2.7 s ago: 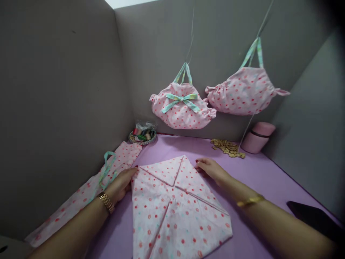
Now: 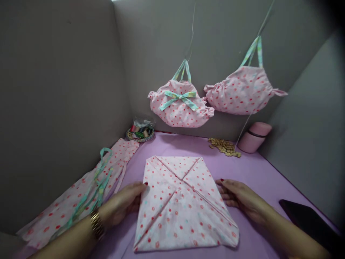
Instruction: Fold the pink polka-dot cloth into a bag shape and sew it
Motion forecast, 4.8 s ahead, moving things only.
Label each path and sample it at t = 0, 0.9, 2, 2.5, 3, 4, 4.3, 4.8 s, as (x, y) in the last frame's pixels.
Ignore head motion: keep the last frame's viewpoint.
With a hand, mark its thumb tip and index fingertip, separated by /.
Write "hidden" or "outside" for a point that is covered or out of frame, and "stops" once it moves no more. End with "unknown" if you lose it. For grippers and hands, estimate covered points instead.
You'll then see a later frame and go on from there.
folded pink polka-dot cloth: (182, 198) (186, 212) (186, 212) (186, 212) (186, 212) (186, 211) (183, 213) (180, 210)
left hand: (153, 188)/(153, 189) (126, 250)/(129, 223) (181, 196)/(185, 199) (185, 197)/(190, 198) (186, 201)/(194, 201) (183, 202)/(189, 202) (181, 201)/(189, 202) (183, 199)/(185, 199)

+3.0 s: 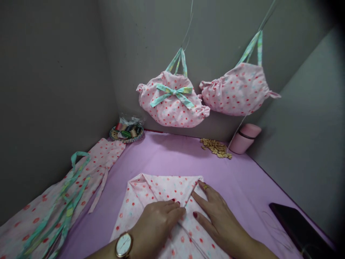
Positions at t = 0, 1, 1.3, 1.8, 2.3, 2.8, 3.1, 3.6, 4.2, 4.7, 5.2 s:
folded pink polka-dot cloth: (181, 222) (178, 224) (175, 229) (172, 227) (166, 226) (163, 230) (170, 230) stops
left hand: (180, 218)/(189, 217) (176, 219)/(183, 218) (174, 218)/(184, 218) (177, 215)/(178, 214) (159, 192)/(166, 186) (143, 173)/(149, 171) (162, 191)/(170, 182) (174, 213)/(184, 201) (189, 251)/(195, 214) (188, 253)/(193, 215) (149, 172)/(146, 174)
right hand: (197, 213)/(191, 190) (205, 190)/(201, 180) (190, 233)/(190, 233) (184, 236)/(183, 225) (181, 242)/(172, 209) (179, 243)/(171, 210) (184, 233)/(175, 205) (189, 235)/(187, 234) (195, 219)/(183, 215) (200, 184)/(198, 169) (207, 187)/(207, 183)

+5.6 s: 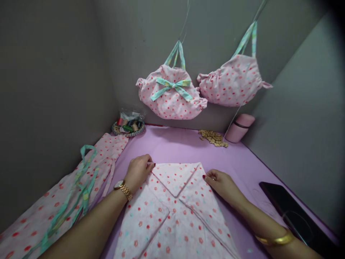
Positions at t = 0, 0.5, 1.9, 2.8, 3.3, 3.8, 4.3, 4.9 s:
folded pink polka-dot cloth: (176, 209) (176, 216) (176, 216) (176, 216) (176, 216) (176, 216) (176, 216) (174, 203)
left hand: (153, 164)/(152, 164) (180, 192)/(182, 175) outside (151, 193)/(152, 178) (175, 224)/(180, 192) (184, 258)/(190, 217) (179, 194)/(179, 176) (143, 163)/(146, 164)
right hand: (205, 176)/(206, 181) (197, 194)/(195, 172) (160, 237)/(153, 230) outside/(134, 247) outside outside (208, 229)/(204, 194) (189, 179)/(187, 164)

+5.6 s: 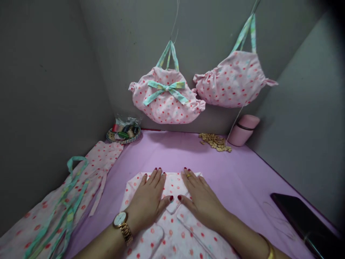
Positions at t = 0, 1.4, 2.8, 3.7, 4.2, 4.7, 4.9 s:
left hand: (172, 197)/(167, 175) (168, 240)/(176, 209) outside/(176, 223) outside/(194, 225) outside/(193, 225) (180, 239)/(185, 211) (163, 210)/(159, 183)
right hand: (180, 197)/(182, 174) (187, 257)/(182, 209) outside outside/(216, 257) unknown

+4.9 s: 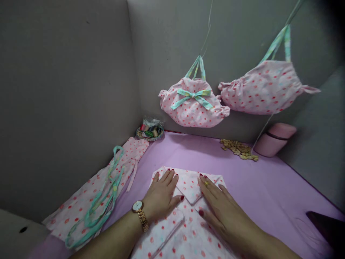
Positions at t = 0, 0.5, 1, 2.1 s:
left hand: (186, 197)/(182, 175) (184, 196)/(180, 175) (182, 194)/(182, 178) outside
right hand: (202, 208)/(199, 180) (193, 195)/(192, 175) (210, 200)/(206, 178) outside

